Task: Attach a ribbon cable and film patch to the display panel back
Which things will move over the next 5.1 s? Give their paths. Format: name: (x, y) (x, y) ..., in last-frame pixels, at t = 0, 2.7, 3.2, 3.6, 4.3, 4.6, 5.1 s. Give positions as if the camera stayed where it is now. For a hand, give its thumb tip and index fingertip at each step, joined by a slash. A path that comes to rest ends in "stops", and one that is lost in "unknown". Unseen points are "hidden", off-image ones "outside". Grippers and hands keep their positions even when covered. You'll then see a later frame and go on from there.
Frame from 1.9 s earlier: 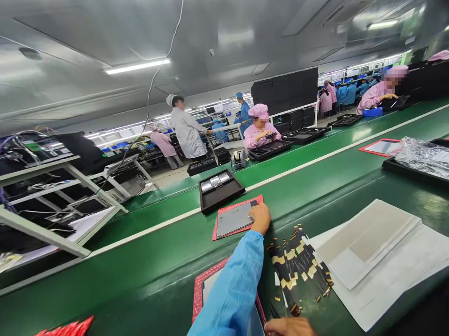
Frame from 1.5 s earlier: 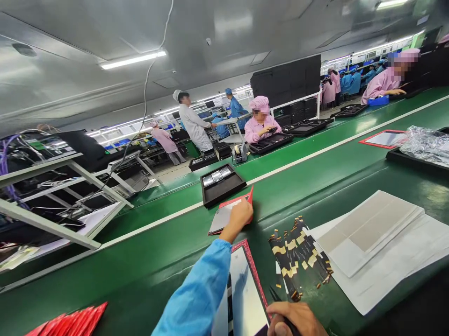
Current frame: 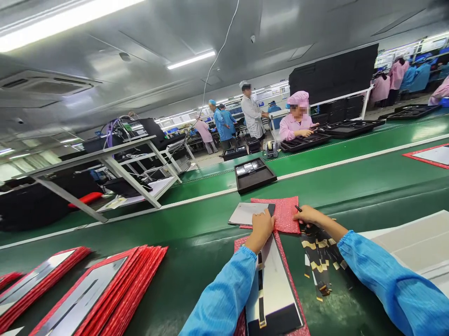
display panel: (250, 214) (258, 230) (261, 274) (262, 273) stops
red bubble wrap sleeve: hidden (263, 248) (265, 290) (265, 289) (267, 283) stops
black tweezers: hidden hidden (282, 329) (320, 288) (327, 255) (341, 248) (300, 254)
left hand: (274, 216)/(268, 214) (234, 235)/(246, 245) unknown

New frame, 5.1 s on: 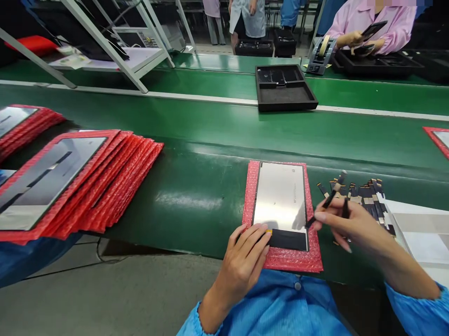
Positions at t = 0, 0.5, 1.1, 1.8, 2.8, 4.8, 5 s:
black ribbon cable: (326, 202) (279, 201) (278, 203) stops
black tweezers: (346, 209) (289, 207) (287, 208) (284, 209) (314, 222) outside outside
right hand: (319, 216)/(319, 217) (270, 218)/(274, 221) (271, 221)/(271, 223) (270, 221)/(274, 226) (295, 228)/(299, 233) outside/(443, 222) outside

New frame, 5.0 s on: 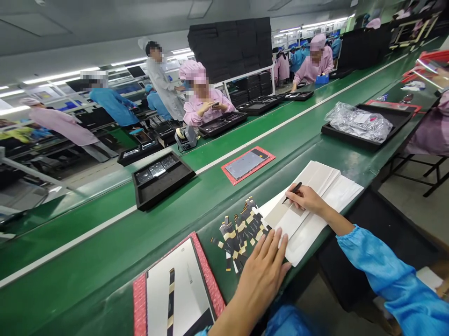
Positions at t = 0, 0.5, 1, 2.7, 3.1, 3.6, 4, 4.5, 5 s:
gray film patch: hidden hidden hidden (219, 303) (198, 332) (185, 335) stops
black tweezers: (293, 192) (293, 193) (292, 194) (266, 297) (243, 304) (229, 300) stops
left hand: (289, 267)/(290, 239) (296, 257)/(292, 233) (295, 257)/(295, 233) (218, 305)/(209, 271) outside outside stops
right hand: (286, 194)/(288, 198) (287, 195)/(288, 198) (287, 196)/(288, 199) (253, 306)/(251, 309) (226, 317)/(230, 319) (217, 312)/(222, 316) (217, 312)/(222, 313) (214, 311)/(218, 314) (215, 312)/(218, 314)

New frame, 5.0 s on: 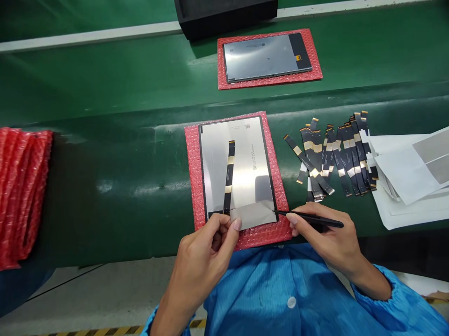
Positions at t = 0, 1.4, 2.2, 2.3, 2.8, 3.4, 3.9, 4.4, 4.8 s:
black tweezers: (310, 218) (309, 218) (309, 218) (309, 219) (318, 212) (321, 233) (292, 232) (291, 229) (281, 240)
left hand: (239, 227)/(234, 233) (239, 223)/(235, 230) (242, 227)/(233, 228) (242, 226)/(229, 222) (239, 225)/(228, 206) (274, 232)/(280, 209) (248, 235)/(246, 211) (247, 238)/(244, 214) (245, 241)/(242, 215)
right hand: (290, 217)/(289, 219) (290, 217)/(289, 218) (290, 217)/(290, 220) (291, 217)/(289, 219) (301, 210)/(297, 204) (300, 225)/(292, 210) (283, 234)/(268, 222) (284, 233)/(271, 223) (283, 241)/(265, 247)

